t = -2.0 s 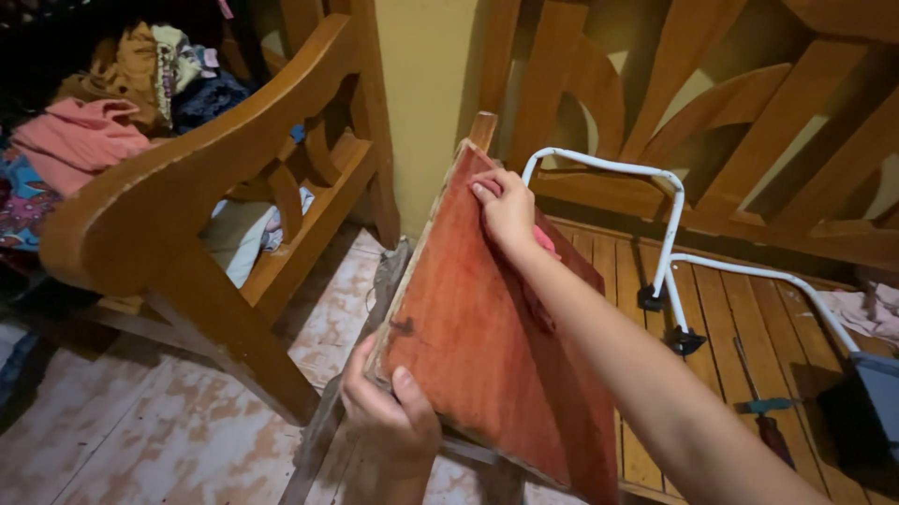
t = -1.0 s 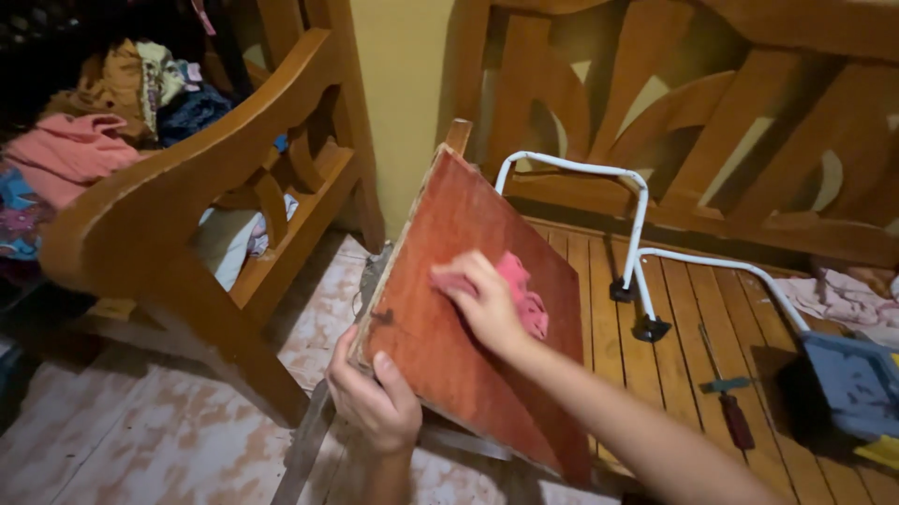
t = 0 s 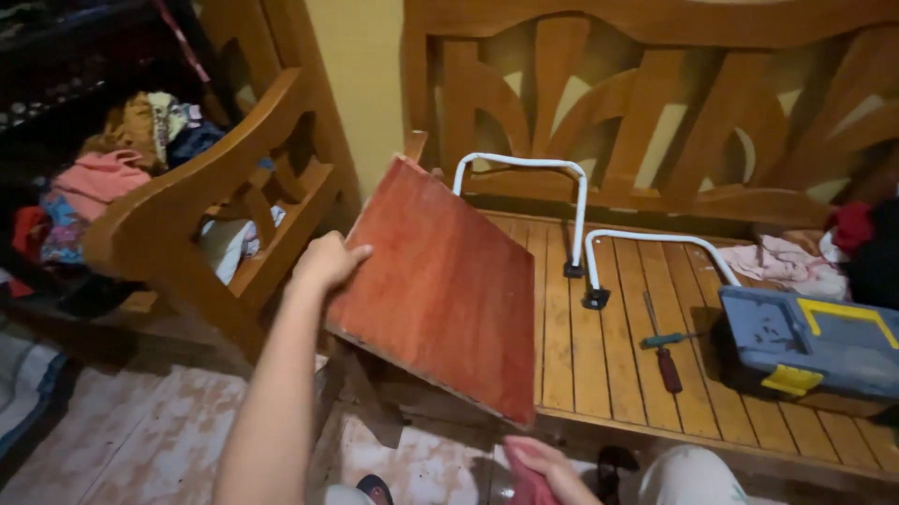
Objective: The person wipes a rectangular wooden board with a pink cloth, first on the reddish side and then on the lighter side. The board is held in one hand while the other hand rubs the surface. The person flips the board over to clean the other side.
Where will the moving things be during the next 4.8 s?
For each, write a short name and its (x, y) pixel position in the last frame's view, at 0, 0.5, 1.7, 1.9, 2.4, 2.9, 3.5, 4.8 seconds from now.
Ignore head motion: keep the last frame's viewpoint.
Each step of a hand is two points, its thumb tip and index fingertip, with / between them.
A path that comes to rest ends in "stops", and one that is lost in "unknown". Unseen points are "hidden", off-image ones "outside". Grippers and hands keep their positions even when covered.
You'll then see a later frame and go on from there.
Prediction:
reddish wooden board: (444, 290) (392, 321) (412, 296) (404, 294) (418, 292) (390, 275) (385, 283) (380, 283)
pink wiping cloth: (527, 478) (515, 459) (521, 476) (515, 446) (531, 421) (432, 342) (436, 355) (399, 351)
left hand: (368, 244)/(341, 249) (311, 392)/(295, 390) (444, 415)/(434, 410) (447, 402)/(417, 398) (288, 308)/(299, 279) (294, 302)/(298, 282) (297, 308)/(304, 285) (319, 298)/(305, 285)
right hand: (519, 452)/(509, 441) (538, 397)/(520, 400) (493, 425)/(495, 385) (497, 421)/(493, 383) (511, 392)/(506, 373) (391, 364)/(382, 351) (395, 360)/(386, 349) (366, 289)/(354, 280)

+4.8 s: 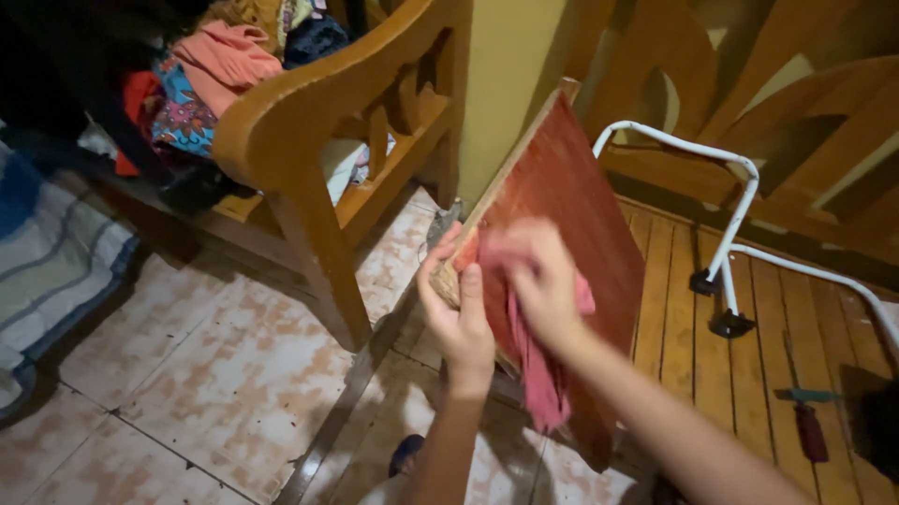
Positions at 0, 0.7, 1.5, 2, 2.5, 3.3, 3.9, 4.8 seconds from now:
pink wiping cloth: (542, 351) (547, 304) (553, 301) (595, 344) (583, 345) (613, 351) (582, 313) (592, 334)
right hand: (510, 263)/(501, 248) (502, 206)/(506, 192) (519, 194)/(520, 185) (545, 298)/(551, 291) (547, 277)/(549, 266) (559, 338)/(565, 325) (534, 342)/(528, 312) (557, 381)/(549, 349)

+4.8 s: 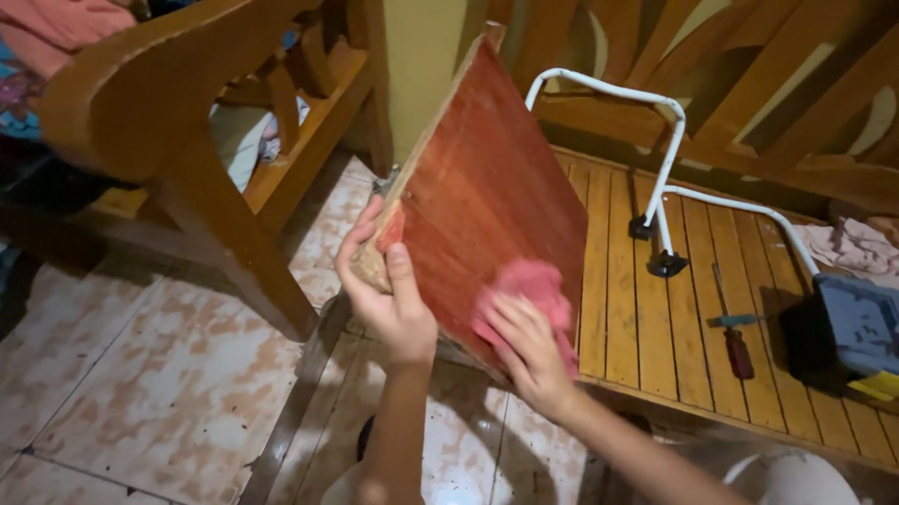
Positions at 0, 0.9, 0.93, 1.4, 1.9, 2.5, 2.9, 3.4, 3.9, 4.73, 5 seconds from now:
reddish wooden board: (489, 222) (496, 239) (497, 238) (499, 238) (501, 235) (504, 238) (496, 235) (491, 243) (496, 244) (505, 241) (510, 240)
pink wiping cloth: (531, 295) (520, 183) (518, 190) (531, 170) (522, 189) (462, 186) (474, 183) (512, 253) (525, 232) (486, 210) (486, 184)
left hand: (396, 244)/(371, 222) (397, 250)/(370, 226) (397, 250)/(369, 225) (399, 248)/(373, 223) (396, 247)/(368, 222) (396, 247)/(368, 222) (397, 246)/(370, 220) (397, 252)/(367, 226) (395, 252)/(367, 227) (399, 249)/(356, 217) (400, 248)/(346, 214)
right hand: (501, 346)/(489, 315) (460, 167)/(452, 128) (458, 190)/(450, 151) (456, 133)/(462, 122) (444, 181)/(445, 170) (453, 180)/(452, 167) (457, 177)/(464, 162) (448, 144)/(445, 124) (452, 150)/(444, 127) (424, 159)/(403, 155) (408, 228)/(390, 213)

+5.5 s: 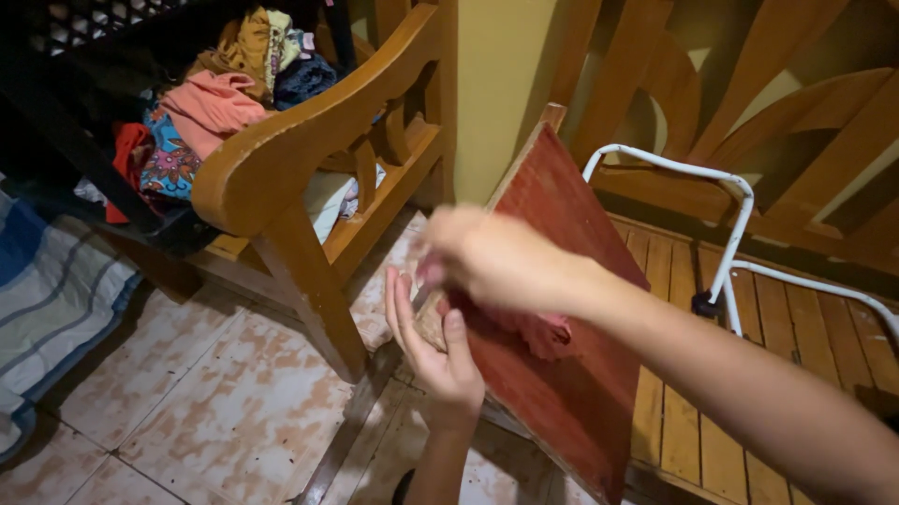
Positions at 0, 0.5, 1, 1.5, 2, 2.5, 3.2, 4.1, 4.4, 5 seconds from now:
reddish wooden board: (556, 311) (552, 313) (552, 314) (542, 307) (553, 307) (544, 305) (548, 307) (540, 309) (535, 306) (543, 309)
pink wiping cloth: (537, 325) (532, 271) (568, 150) (602, 211) (558, 340) (608, 311) (571, 272) (577, 316) (641, 418) (591, 378)
left hand: (452, 314)/(403, 279) (453, 313)/(410, 280) (458, 313)/(429, 283) (447, 313)/(425, 286) (447, 316)/(425, 293) (459, 313)/(418, 287) (454, 312)/(424, 285) stops
right hand: (433, 298)/(420, 292) (503, 206)/(478, 202) (581, 107)/(584, 100) (554, 206)/(555, 186) (534, 378)/(518, 350) (574, 302)/(574, 274) (505, 239)/(511, 229) (524, 326)/(529, 309) (609, 429)/(618, 408) (558, 412)/(561, 394)

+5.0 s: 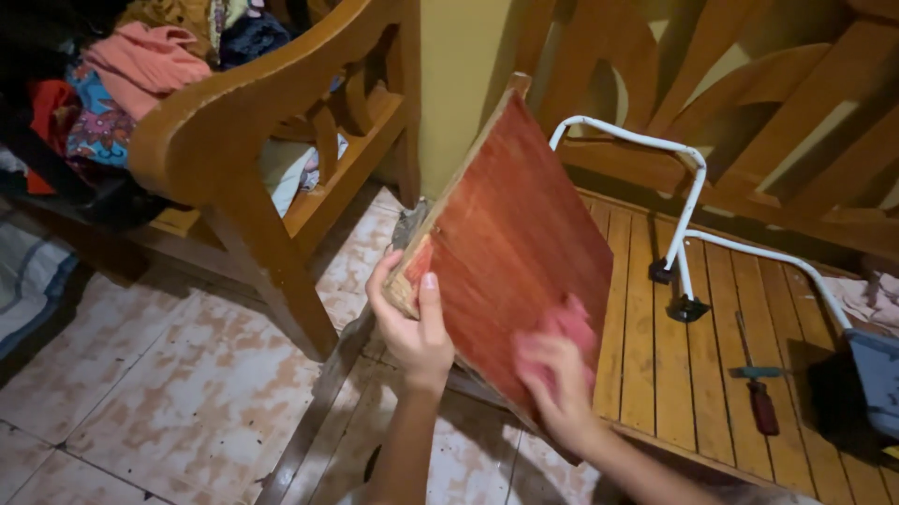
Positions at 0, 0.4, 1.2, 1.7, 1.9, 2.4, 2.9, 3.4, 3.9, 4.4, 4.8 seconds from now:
pink wiping cloth: (559, 339) (534, 327) (533, 351) (487, 322) (551, 358) (528, 341) (616, 426) (539, 316) (518, 317) (466, 291) (488, 271)
left hand: (427, 277)/(396, 253) (423, 276)/(394, 253) (423, 274)/(394, 252) (424, 272)/(395, 253) (428, 271)/(399, 251) (427, 270)/(394, 251) (428, 270)/(395, 249) (421, 273)/(398, 249) (400, 278)/(395, 245) (405, 275)/(395, 247) (425, 276)/(395, 250)
right hand: (527, 374)/(531, 356) (476, 351)/(475, 334) (483, 356)/(494, 340) (481, 344)/(485, 331) (510, 404)/(517, 391) (491, 356)/(495, 341) (583, 434)/(586, 425) (488, 294)/(490, 280) (446, 322)/(444, 309) (441, 273)/(439, 263) (449, 214)/(453, 211)

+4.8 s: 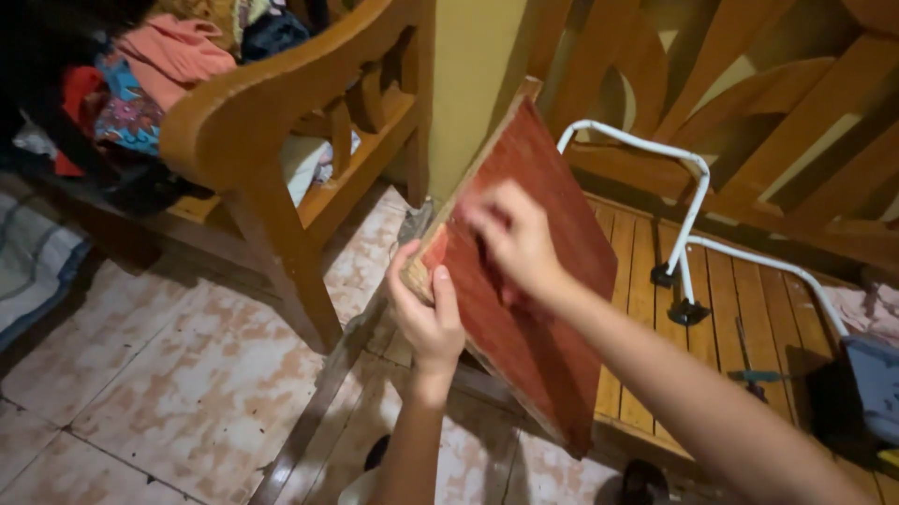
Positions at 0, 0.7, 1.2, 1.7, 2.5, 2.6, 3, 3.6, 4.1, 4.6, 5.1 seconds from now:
reddish wooden board: (525, 274) (532, 266) (532, 260) (532, 264) (532, 262) (533, 263) (533, 260) stops
pink wiping cloth: (500, 267) (509, 271) (575, 305) (571, 319) (551, 328) (562, 346) (569, 356) (593, 357) (598, 376) (601, 407) (613, 388)
right hand: (464, 210)/(469, 207) (491, 253)/(491, 244) (512, 263)/(514, 256) (507, 288)/(508, 268) (542, 306)/(541, 293) (540, 322)/(540, 307) (551, 331)/(552, 317) (585, 328)/(583, 323) (590, 342)/(590, 336) (588, 364)/(591, 360) (607, 339)/(608, 339)

